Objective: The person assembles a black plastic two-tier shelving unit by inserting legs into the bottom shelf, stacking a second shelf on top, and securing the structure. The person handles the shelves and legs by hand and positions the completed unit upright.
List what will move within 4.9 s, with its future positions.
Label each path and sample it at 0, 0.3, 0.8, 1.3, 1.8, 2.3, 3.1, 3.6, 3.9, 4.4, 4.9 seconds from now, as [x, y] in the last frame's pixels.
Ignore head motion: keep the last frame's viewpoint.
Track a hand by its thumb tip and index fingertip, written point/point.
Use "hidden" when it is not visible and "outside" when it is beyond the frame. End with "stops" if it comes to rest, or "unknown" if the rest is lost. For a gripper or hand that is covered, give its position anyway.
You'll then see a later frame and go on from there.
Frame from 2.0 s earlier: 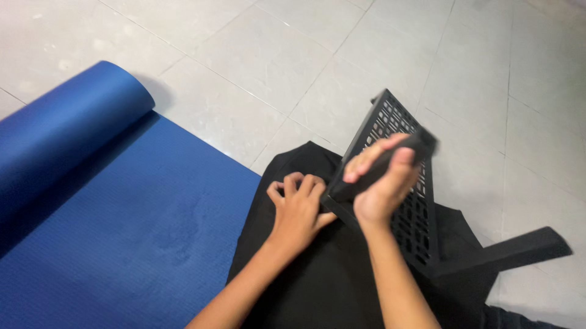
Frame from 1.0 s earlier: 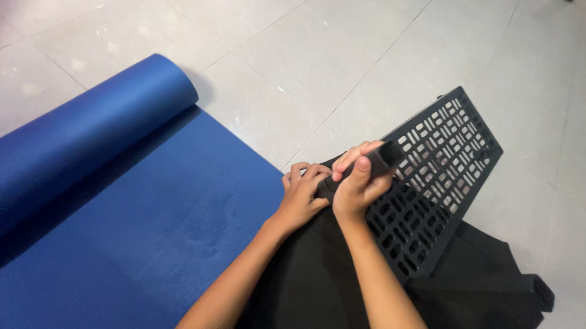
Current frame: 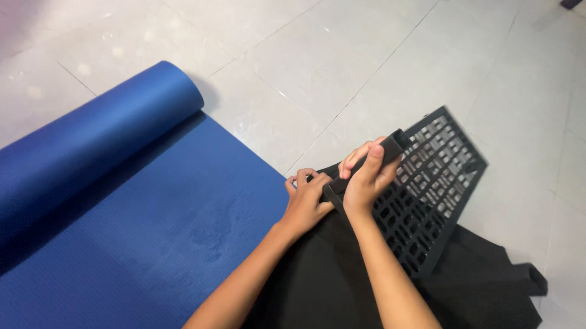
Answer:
black perforated shelf with feet: [418, 186] [420, 197] [436, 188] [464, 199] [505, 205] [543, 213] [562, 186] outside outside stops
black square plastic leg: [366, 164] [382, 153] [386, 138] [406, 147] [441, 149] [488, 193] [502, 172] [505, 184] [503, 195] [509, 188] [489, 158]
black square plastic leg: [485, 283] [500, 273] [505, 255] [516, 259] outside outside outside outside outside outside outside
left hand: [338, 205]/[334, 185] [341, 203]/[337, 187] [349, 203]/[344, 172] [431, 255]/[420, 241] [490, 297]/[478, 271] [577, 326]/[560, 293] [532, 230]/[507, 199] [528, 238]/[512, 200] [530, 253]/[515, 204] [529, 251]/[517, 206] [523, 235]/[517, 192]
right hand: [380, 148]/[373, 149] [392, 139]/[387, 130] [459, 326]/[463, 314] [511, 308]/[516, 284] outside outside outside outside outside outside outside

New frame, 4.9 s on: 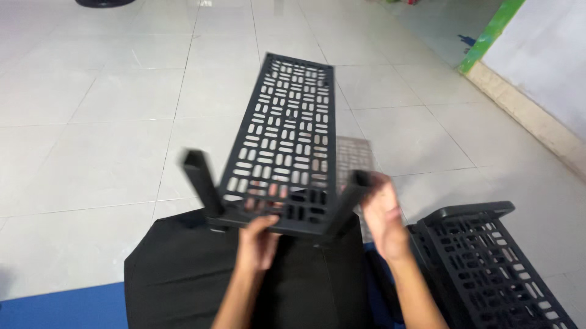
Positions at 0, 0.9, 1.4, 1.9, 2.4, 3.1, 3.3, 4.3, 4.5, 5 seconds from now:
black perforated shelf with feet: [288, 128] [253, 197] [259, 197] [250, 199] [251, 207] [253, 195] [250, 210] [226, 196] stops
black square plastic leg: [203, 183] [112, 82] [128, 122] [155, 140] [166, 132] [180, 121] [196, 111] hidden hidden hidden
black square plastic leg: [348, 203] [19, 187] [77, 214] hidden hidden hidden hidden hidden hidden hidden
black square plastic leg: hidden hidden hidden hidden [395, 234] [464, 198] [459, 195] [413, 156] [412, 157] [396, 166]
left hand: [274, 221]/[257, 183] [159, 211]/[186, 192] [260, 233]/[229, 211] [260, 239]/[238, 213] [263, 251]/[243, 219] [225, 234]/[219, 199] [216, 240]/[217, 209] [217, 248]/[199, 209] [214, 250]/[198, 213] [214, 251]/[199, 214]
right hand: [378, 205]/[367, 182] [360, 238]/[350, 202] [304, 245]/[301, 214] [413, 287]/[400, 299] [393, 245]/[402, 230] [472, 198]/[459, 189] [476, 189]/[451, 183] [417, 142]/[407, 151] [413, 146]/[404, 153] [380, 161]/[381, 165]

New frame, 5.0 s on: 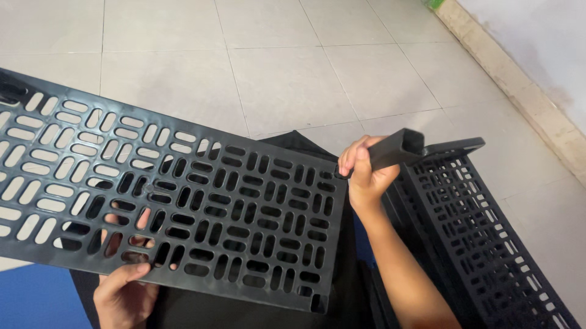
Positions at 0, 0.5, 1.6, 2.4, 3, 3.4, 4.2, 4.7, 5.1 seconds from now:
black perforated shelf with feet: [148, 190] [147, 186] [157, 197] [156, 193] [164, 189] [173, 187] [146, 182] [140, 174] [137, 172]
black square plastic leg: [383, 154] [381, 158] [366, 135] [363, 140] [364, 136] [340, 111] [328, 86] [312, 67] [313, 54]
black square plastic leg: hidden hidden hidden hidden hidden [376, 286] [427, 246] [448, 199] [405, 177]
left hand: [140, 267]/[115, 215] [148, 265]/[125, 212] [140, 266]/[119, 215] [145, 269]/[124, 218] [159, 257]/[122, 210] [163, 247]/[144, 215] [155, 254]/[116, 210] [170, 229]/[128, 191] [171, 228]/[145, 185]
right hand: [363, 146]/[363, 149] [361, 154]/[359, 152] [355, 102]/[368, 120] [354, 119]/[360, 134] [419, 174]/[406, 167] [370, 293]/[378, 282] [422, 237]/[432, 222] [507, 175]/[475, 185] [425, 145]/[429, 155]

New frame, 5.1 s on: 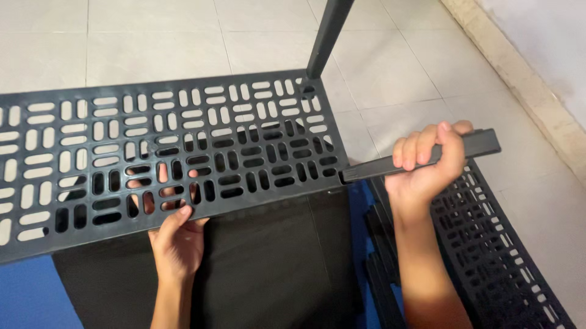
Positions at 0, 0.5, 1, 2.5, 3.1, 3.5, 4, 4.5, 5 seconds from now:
black perforated shelf with feet: [151, 154] [152, 149] [154, 156] [150, 160] [150, 156] [149, 153] [144, 75] [162, 124] [167, 139]
black square plastic leg: [330, 32] [334, 36] [323, 33] [318, 26] [311, 26] [309, 19] outside [308, 56] [303, 76]
black square plastic leg: [423, 157] [414, 156] [391, 149] [375, 137] [369, 132] [365, 128] [409, 55] [333, 141] [329, 152]
left hand: [187, 209]/[159, 167] [188, 208]/[170, 174] [190, 212]/[166, 171] [193, 212]/[161, 172] [194, 209]/[170, 171] [191, 206]/[167, 168] [170, 148]/[130, 99] [190, 169]/[191, 149] [192, 175]/[193, 160]
right hand: [445, 125]/[449, 135] [408, 129]/[418, 141] [369, 126]/[383, 139] [356, 122]/[370, 133] [344, 134]/[355, 125] [380, 176]/[380, 160] [392, 151]/[390, 125] [303, 159]/[310, 140] [299, 172]/[308, 155]

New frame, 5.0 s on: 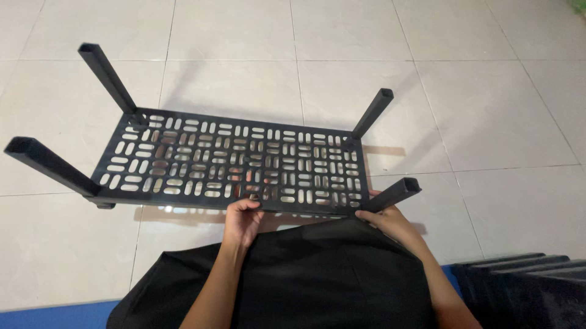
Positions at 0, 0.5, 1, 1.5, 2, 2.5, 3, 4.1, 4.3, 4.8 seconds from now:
black perforated shelf with feet: [238, 163] [245, 169] [266, 141] stops
black square plastic leg: [110, 80] [128, 102] [188, 117] stops
black square plastic leg: [55, 169] [99, 189] [190, 253] stops
black square plastic leg: [371, 114] [367, 112] [379, 102] stops
black square plastic leg: [392, 196] [384, 193] [401, 184] stops
black perforated flat shelf: hidden hidden hidden hidden outside outside outside [343, 180] [323, 155] [298, 156]
black perforated shelf with handles: [554, 302] [554, 302] [554, 302] [554, 302] [554, 302] outside outside outside outside [576, 320]
left hand: [256, 201]/[258, 187] [260, 198]/[263, 201] [298, 231]/[302, 233] outside/[567, 325] outside/[527, 316] outside outside [211, 180]/[231, 168] [191, 187]/[209, 170] [174, 195]/[182, 175]
right hand: [357, 214]/[368, 196] [358, 210]/[363, 197] [474, 276]/[454, 263] outside outside outside outside outside outside [562, 288]/[527, 245]

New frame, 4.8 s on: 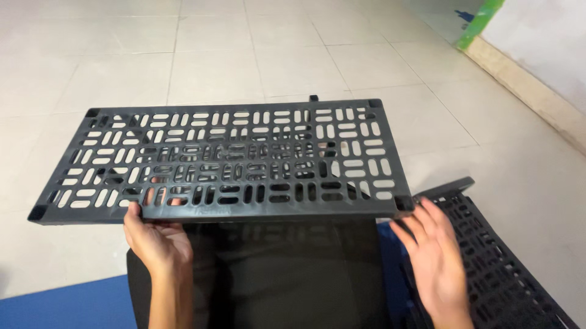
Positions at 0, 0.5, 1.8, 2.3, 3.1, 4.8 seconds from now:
black perforated flat shelf: [229, 157] [201, 146] [193, 144] [210, 136] [220, 143] [242, 155]
left hand: [130, 207]/[138, 191] [137, 193]/[131, 178] [178, 196]/[166, 175] [157, 198]/[162, 180] [170, 198]/[174, 187] [191, 233]/[199, 238]
right hand: [441, 231]/[420, 207] [368, 165]/[366, 149] [355, 163]/[352, 158] [360, 174]/[363, 153] [338, 183]/[342, 166] [359, 186]/[359, 185]

